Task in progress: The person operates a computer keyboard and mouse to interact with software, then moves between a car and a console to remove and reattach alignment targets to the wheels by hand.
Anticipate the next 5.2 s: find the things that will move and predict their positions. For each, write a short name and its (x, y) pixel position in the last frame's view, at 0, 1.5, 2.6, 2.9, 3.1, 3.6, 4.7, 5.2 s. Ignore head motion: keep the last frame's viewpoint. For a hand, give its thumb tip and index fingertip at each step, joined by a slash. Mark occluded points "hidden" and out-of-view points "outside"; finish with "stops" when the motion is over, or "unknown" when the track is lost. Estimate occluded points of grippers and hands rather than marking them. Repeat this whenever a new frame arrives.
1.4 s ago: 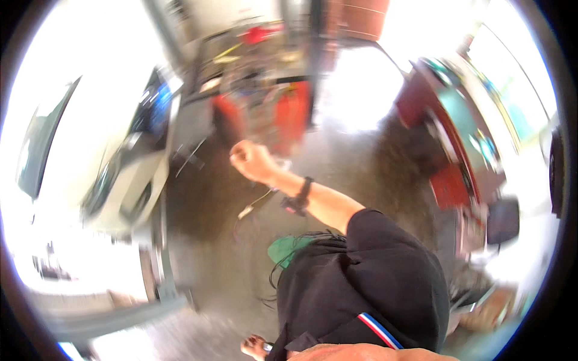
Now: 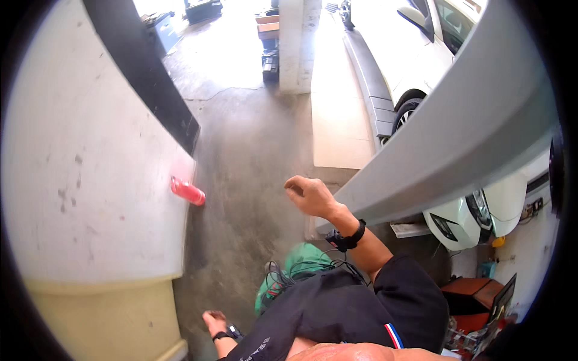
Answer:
left hand: (209, 311)/(212, 313) (335, 49)/(336, 53) (329, 23)/(328, 22) (298, 19)/(300, 20) (291, 22)/(293, 23) (298, 8)/(299, 9) (327, 8)/(326, 8) (327, 10)/(326, 13)
right hand: (291, 190)/(290, 185) (386, 49)/(386, 51) (357, 1)/(357, 3) outside outside outside (345, 5)/(349, 7) (343, 5)/(348, 7)

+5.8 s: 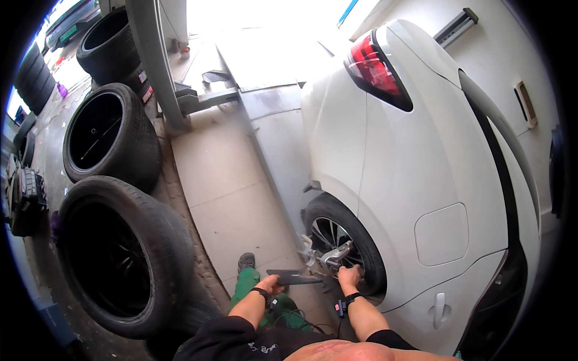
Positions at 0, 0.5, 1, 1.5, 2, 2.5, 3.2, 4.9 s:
wheel alignment target with metal clamp: (316, 266) (315, 266) (314, 265) (314, 263) (316, 267) (291, 279) outside outside
left hand: (278, 276)/(281, 282) (281, 278)/(286, 282) (278, 277)/(283, 281) (272, 274)/(277, 279) (273, 274)/(278, 280) (248, 263)/(248, 267) (323, 307)/(317, 311) outside
right hand: (344, 268)/(355, 267) (340, 274)/(345, 267) (340, 269)/(349, 266) (334, 266)/(343, 263) (339, 274)/(345, 266) (308, 300)/(311, 291) outside outside

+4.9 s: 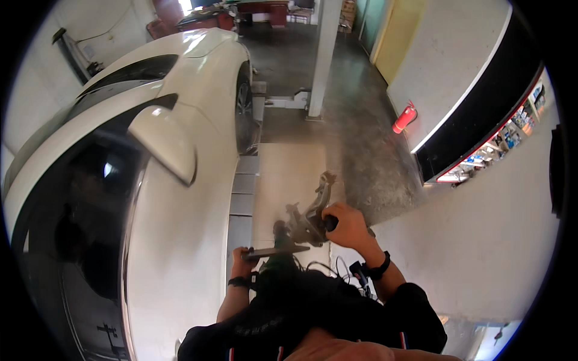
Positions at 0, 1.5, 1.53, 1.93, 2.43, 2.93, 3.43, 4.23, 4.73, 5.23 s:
wheel alignment target with metal clamp: (300, 232) (383, 46) (382, 46) (367, 30) (332, 9) (300, 5) (269, 6) (247, 23) (248, 25) hidden
left hand: (247, 251)/(247, 251) (356, 66)/(354, 67) (354, 66)/(352, 66) (343, 54)/(341, 55) (314, 32)/(313, 33) (288, 30)/(288, 31) (269, 30)/(269, 31) (259, 33)/(260, 33) (260, 32)/(261, 31) (261, 39)/(261, 38)
right hand: (329, 228)/(324, 217) (402, 54)/(402, 51) (401, 52)/(401, 50) (383, 33)/(382, 30) (344, 11)/(342, 9) (305, 0)/outside (274, 3)/(272, 3) (242, 22)/(239, 23) (241, 23)/(238, 25) (239, 28)/(237, 30)

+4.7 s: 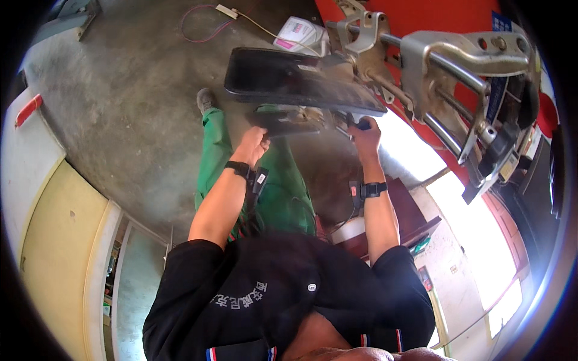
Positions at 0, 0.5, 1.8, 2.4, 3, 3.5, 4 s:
wheel alignment target with metal clamp: (309, 120) hidden hidden (380, 125) (380, 125) hidden hidden
left hand: (265, 129)/(263, 132) (244, 99)/(248, 102) (258, 101)/(263, 105) (315, 168)/(315, 161) (425, 215)/(423, 209) (461, 212)/(460, 208) (488, 181)/(486, 178)
right hand: (350, 129)/(358, 122) (349, 120)/(354, 111) (363, 112)/(373, 101) (368, 245)/(368, 241) (388, 260)/(388, 257) (415, 254)/(414, 252) (449, 230)/(448, 228)

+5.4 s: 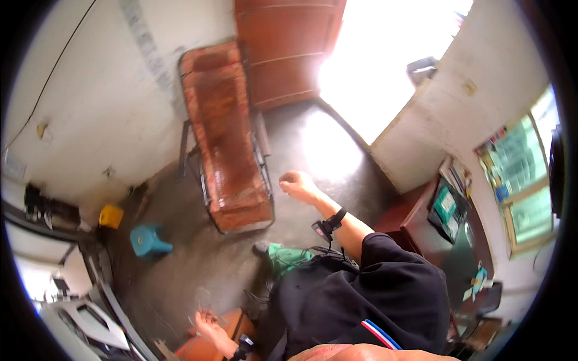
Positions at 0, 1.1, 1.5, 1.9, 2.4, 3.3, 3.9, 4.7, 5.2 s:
left hand: (194, 310)/(198, 306) (142, 292)/(143, 289) (104, 288)/(104, 284) (90, 305)/(91, 301) (76, 299)/(77, 296) (50, 275)/(52, 274) (49, 273)/(52, 273) (59, 287)/(61, 284) (62, 289)/(62, 287)
right hand: (285, 182)/(283, 178) (158, 178)/(158, 179) (106, 184)/(108, 184) (75, 196)/(77, 196) (53, 223)/(54, 224) (33, 240)/(34, 240) (33, 256)/(34, 256) (56, 282)/(55, 282) (55, 282)/(55, 285)

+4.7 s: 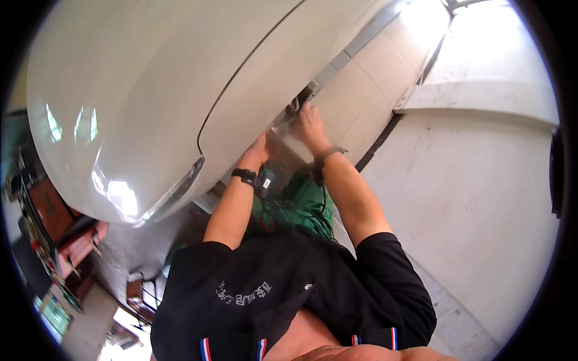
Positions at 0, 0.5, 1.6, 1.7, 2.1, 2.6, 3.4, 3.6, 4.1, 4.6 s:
wheel alignment target with metal clamp: (291, 117) (280, 129) (289, 123) (292, 126) (302, 159) (236, 228) (164, 287) (151, 269) (117, 269) (100, 267)
left hand: (268, 120)/(273, 127) (254, 125)/(261, 128) (256, 121)/(260, 126) (262, 126)/(266, 132) (267, 175)/(269, 174) (221, 279)/(220, 264) (197, 293)/(193, 288) (182, 285)/(180, 280) (148, 296)/(148, 295) (128, 295)/(127, 294)
right hand: (294, 121)/(306, 109) (278, 133)/(289, 111) (286, 130)/(280, 113) (299, 132)/(286, 124) (304, 170)/(294, 168) (236, 257)/(225, 258) (139, 325)/(133, 322) (121, 302)/(117, 300) (88, 295)/(86, 293) (77, 291)/(75, 289)

